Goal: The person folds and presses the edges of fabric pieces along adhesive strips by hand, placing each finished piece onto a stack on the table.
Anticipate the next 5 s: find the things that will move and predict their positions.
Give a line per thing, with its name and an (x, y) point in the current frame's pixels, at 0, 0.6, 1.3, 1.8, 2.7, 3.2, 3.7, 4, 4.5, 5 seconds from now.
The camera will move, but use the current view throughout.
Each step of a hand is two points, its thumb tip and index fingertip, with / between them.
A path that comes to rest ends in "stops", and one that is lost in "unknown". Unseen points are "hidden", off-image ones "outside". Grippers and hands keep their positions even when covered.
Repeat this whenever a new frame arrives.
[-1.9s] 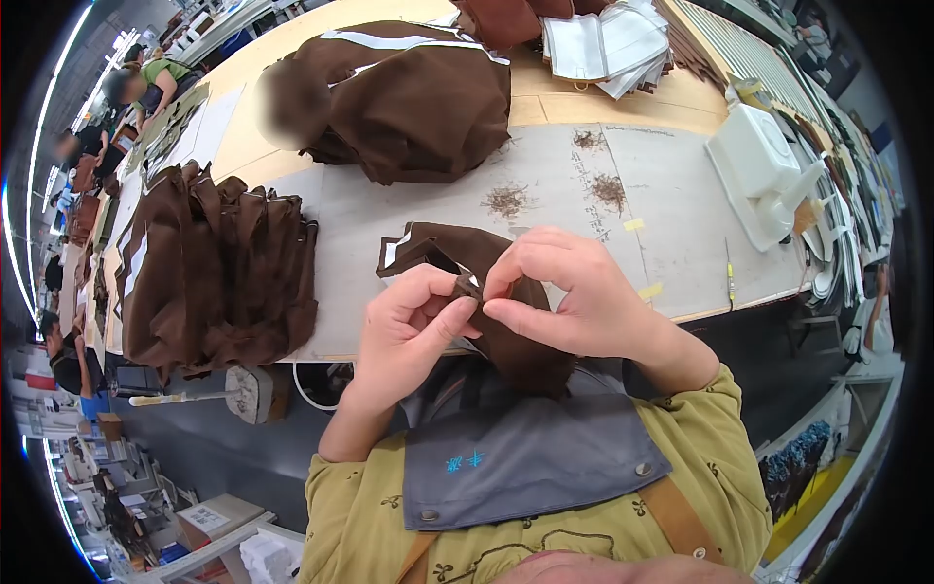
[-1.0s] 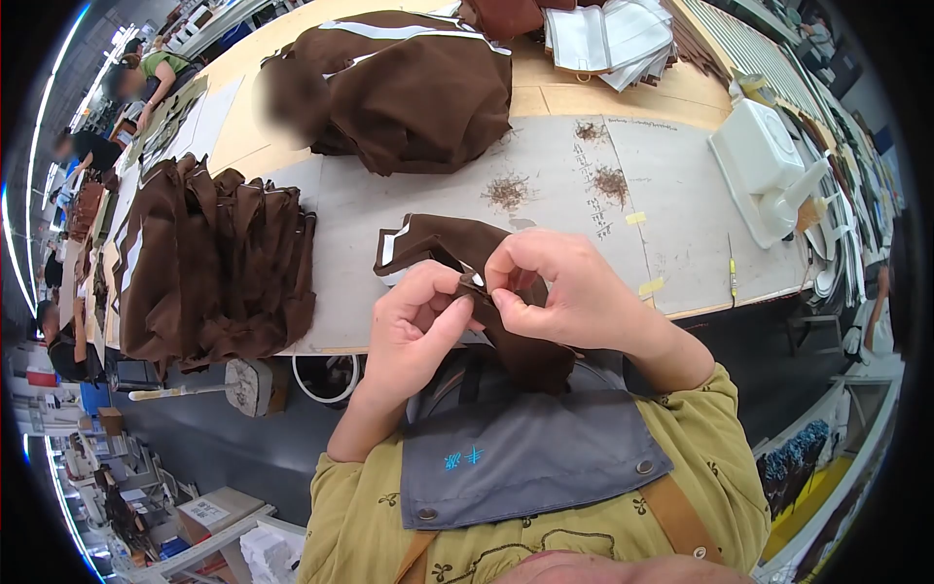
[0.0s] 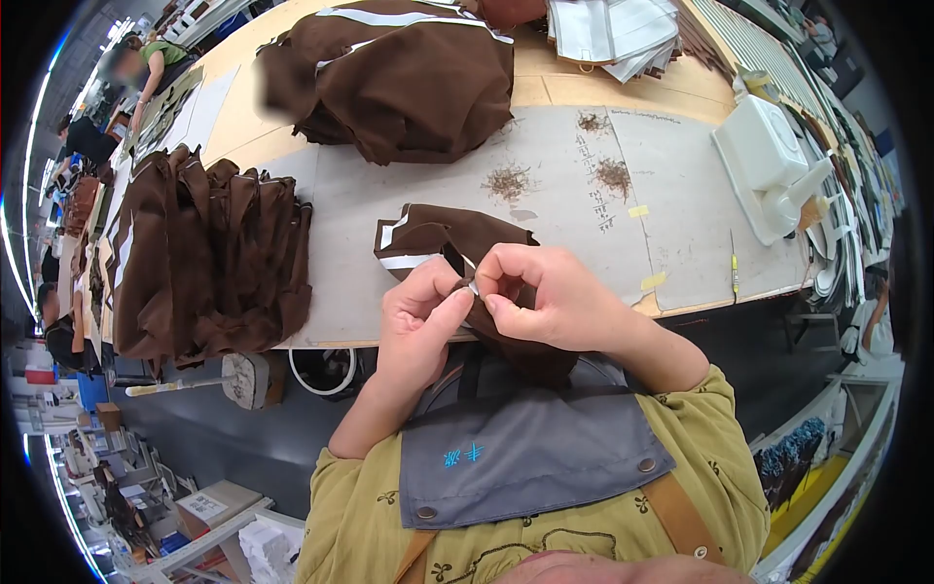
brown fabric lining with white tape: (474, 266) (489, 300) (474, 305) (476, 299) (471, 243) (139, 223) (133, 248) (133, 283) (138, 273) (138, 273)
brown fabric lining with white tape: (419, 93) (419, 93) (419, 93) (419, 93) (419, 93) (419, 93) (419, 93) (419, 93) (410, 95) (459, 178)
left hand: (465, 301)/(463, 306) (444, 307)/(445, 294) (435, 295)/(434, 303) (444, 299)/(447, 300) (359, 229)/(381, 137) (63, 300)/(65, 275) (56, 299)/(51, 271) (173, 277)/(153, 249) (337, 326)/(339, 312) (392, 271)/(394, 230)
right hand: (489, 306)/(492, 300) (480, 306)/(453, 278) (477, 286)/(477, 282) (468, 296)/(471, 289) (545, 210)/(568, 159) (498, 220)/(495, 194) (484, 243)/(484, 225) (483, 210)/(481, 194) (381, 55)/(376, 49) (512, 208)/(512, 202)

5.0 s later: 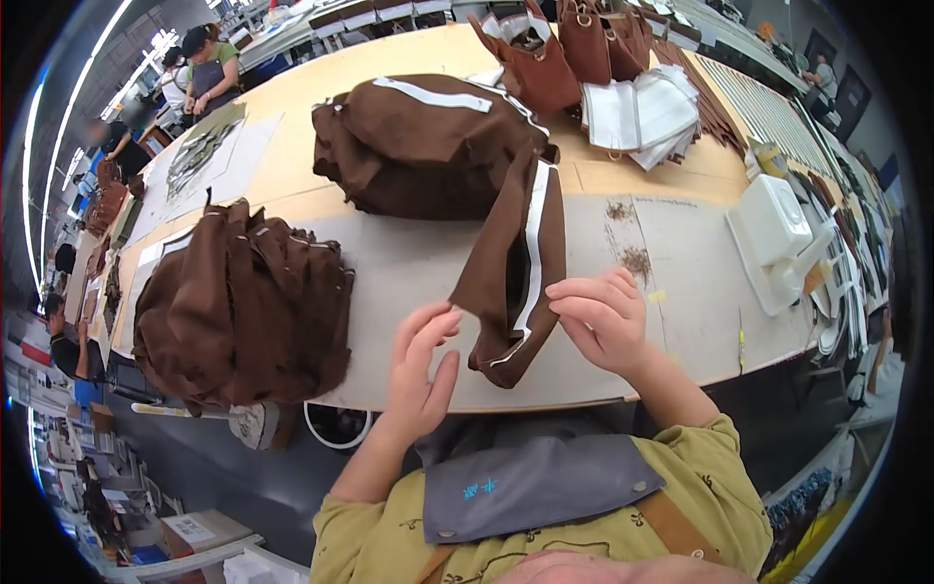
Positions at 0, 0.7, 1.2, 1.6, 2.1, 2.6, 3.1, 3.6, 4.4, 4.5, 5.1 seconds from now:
brown fabric lining with white tape: (508, 270) (566, 313) (557, 312) (544, 315) (564, 322) (557, 329) (524, 341) (515, 344) (557, 192) (532, 236) (495, 342)
left hand: (447, 352)/(455, 318) (511, 404)/(528, 388) (548, 421)/(552, 398) (523, 400)/(525, 382) (517, 394)/(525, 396) (495, 392)/(498, 394) (470, 294)/(474, 315) (473, 290)/(464, 297) (461, 250)/(481, 221) (451, 315)/(472, 294) (428, 366)/(465, 355)
right hand: (559, 306)/(561, 303) (632, 317)/(636, 314) (586, 387)/(568, 375) (553, 396)/(550, 376) (560, 395)/(560, 387) (530, 405)/(532, 400) (476, 462)/(480, 456) (481, 473)/(479, 467) (489, 489)/(473, 489) (506, 487)/(494, 489) (501, 392)/(502, 364)

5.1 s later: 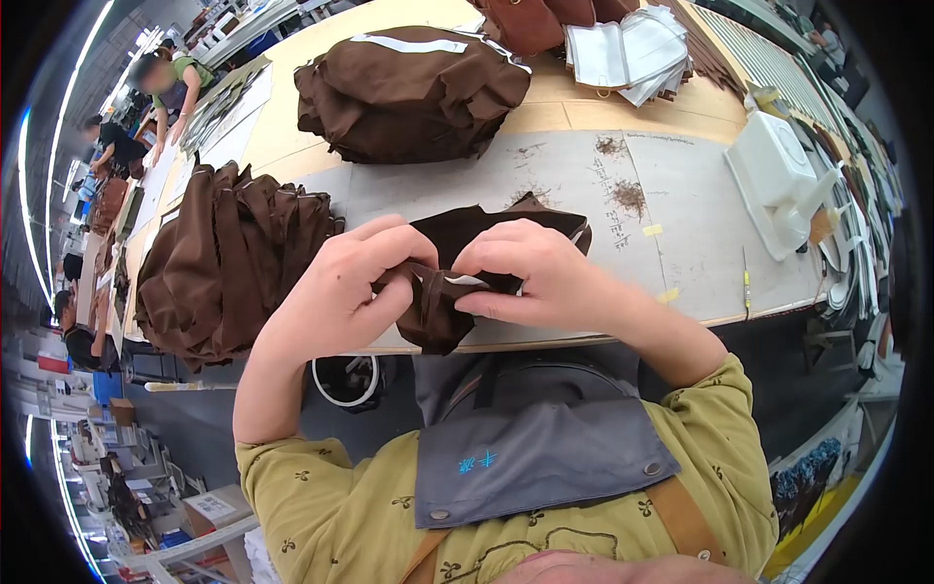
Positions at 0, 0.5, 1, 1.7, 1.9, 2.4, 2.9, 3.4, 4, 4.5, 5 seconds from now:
brown fabric lining with white tape: (467, 263) (479, 272) (480, 281) (488, 281) (490, 284) (494, 292) (497, 293) (499, 294) (503, 291) (517, 247) (153, 231)
left hand: (388, 281)/(425, 267) (425, 296)/(433, 277) (435, 310)/(441, 293) (436, 298)/(438, 283) (451, 298)/(455, 301) (461, 318)/(457, 312) (434, 279)/(455, 309) (456, 308)/(452, 317) (469, 306)/(471, 299) (434, 279)/(447, 230) (68, 284)/(65, 262)
right hand: (467, 308)/(467, 279) (497, 295)/(498, 273) (489, 325)/(477, 307) (500, 278)/(509, 283) (508, 295)/(516, 293) (494, 310)/(499, 305) (494, 309)/(489, 304) (500, 308)/(495, 307) (495, 305)/(493, 300) (530, 224)/(529, 204) (531, 222)/(526, 207)

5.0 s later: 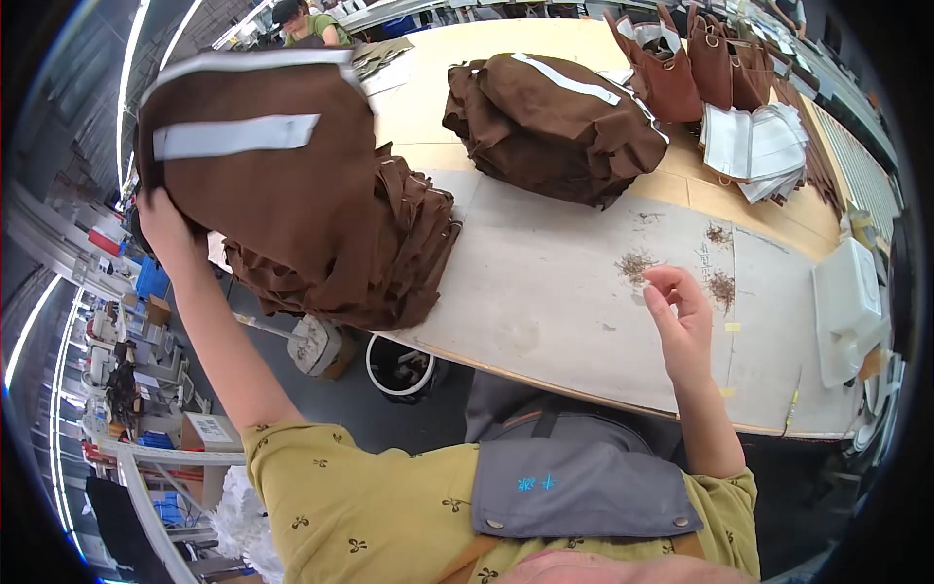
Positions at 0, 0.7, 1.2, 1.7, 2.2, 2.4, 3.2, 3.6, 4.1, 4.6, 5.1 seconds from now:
brown fabric lining with white tape: (270, 168) (286, 206) stops
brown fabric lining with white tape: (555, 117) (555, 117) (590, 246) (570, 321) (571, 333) (561, 333) (559, 336) (569, 352) (573, 348) (574, 350) (574, 321)
left hand: (166, 185)/(168, 162) (348, 298)/(349, 288) (500, 358)/(519, 353) (660, 339)/(672, 335) (657, 331)/(672, 318) (650, 331)/(660, 317) (520, 314)/(546, 295) (578, 356)/(590, 320) (572, 330)/(578, 321) (579, 338)/(582, 333) (584, 331)/(578, 352)
right hand: (648, 293)/(648, 277) (611, 166)/(615, 136) (610, 336)/(607, 325) (596, 426)/(598, 414) (657, 389)/(662, 379) (674, 380)/(679, 368) (611, 348)/(618, 315) (596, 355)/(602, 333) (605, 344)/(613, 325) (603, 347)/(609, 338) (573, 393)/(581, 391)

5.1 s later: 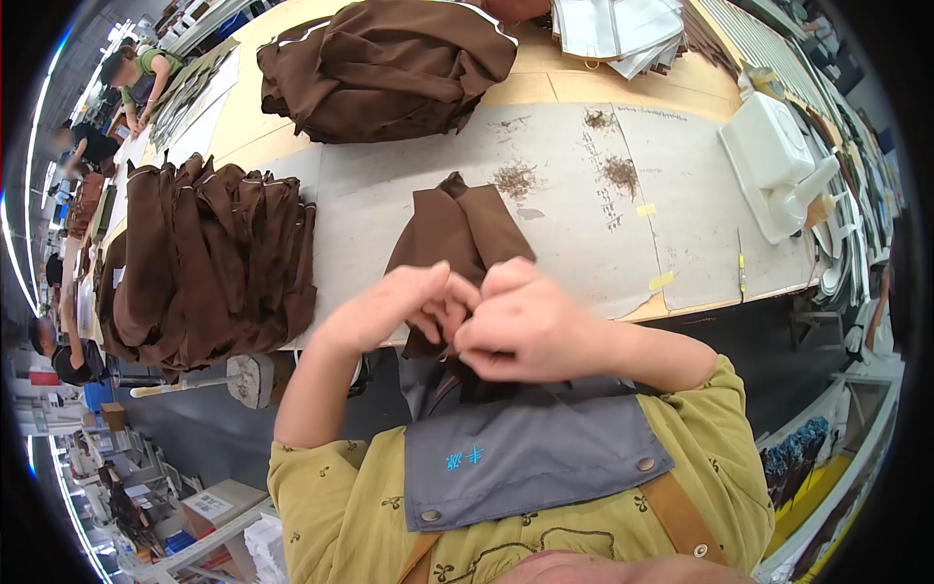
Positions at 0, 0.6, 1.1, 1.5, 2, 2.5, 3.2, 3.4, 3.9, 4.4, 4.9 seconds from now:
brown fabric lining with white tape: (460, 263) (436, 312) (430, 124) (465, 274) (469, 302) (461, 302) (469, 278) stops
left hand: (458, 279)/(466, 302) (470, 205)/(434, 226) (333, 107)/(352, 66) (408, 313)/(443, 289) (399, 325)/(434, 296) (447, 328)/(449, 306) (465, 297)/(455, 291) (464, 299)/(457, 292) (467, 305)/(467, 291) (476, 307)/(473, 295) (482, 315)/(474, 300)
right hand: (472, 354)/(479, 350) (417, 449)/(421, 437) (404, 444)/(380, 449) (494, 331)/(481, 267) (474, 324)/(460, 285) (475, 297)/(465, 283) (484, 316)/(497, 297) (494, 307)/(500, 300) (505, 311)/(514, 304) (502, 307)/(508, 301) (511, 303)/(511, 297)

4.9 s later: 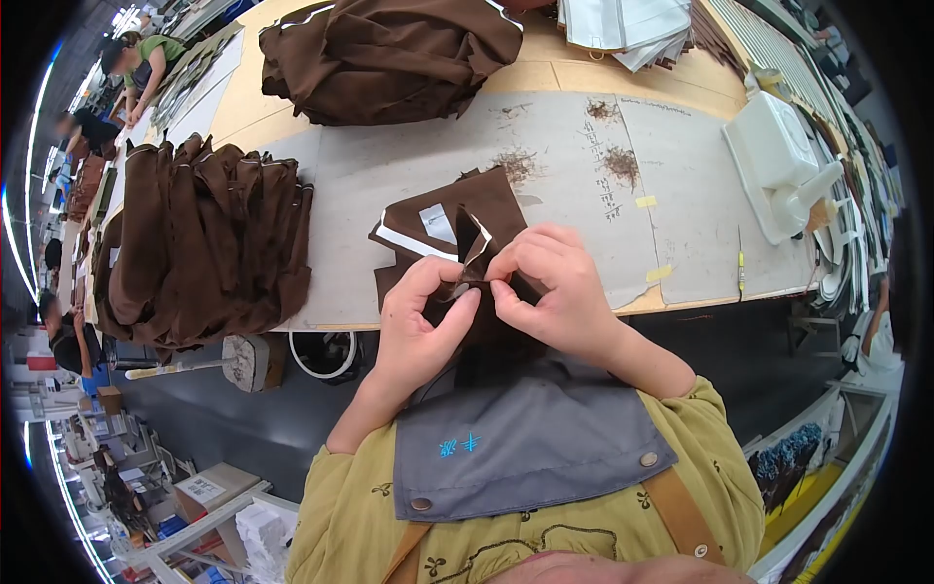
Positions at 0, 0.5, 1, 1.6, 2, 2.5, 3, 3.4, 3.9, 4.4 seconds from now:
left hand: (474, 298)/(466, 283) (469, 295)/(463, 274) (465, 294)/(464, 282) (464, 289)/(462, 280) (472, 296)/(468, 285) (454, 287)/(456, 284) (459, 303)/(455, 292) (434, 290)/(435, 276) (444, 299)/(451, 293) (459, 304)/(453, 305)
right hand: (504, 286)/(503, 280) (490, 288)/(494, 286) (496, 291)/(498, 284) (495, 280)/(496, 272) (487, 296)/(490, 289) (482, 303)/(492, 294) (475, 288)/(466, 255) (468, 282)/(476, 262) (483, 286)/(491, 280) (478, 303)/(478, 292)

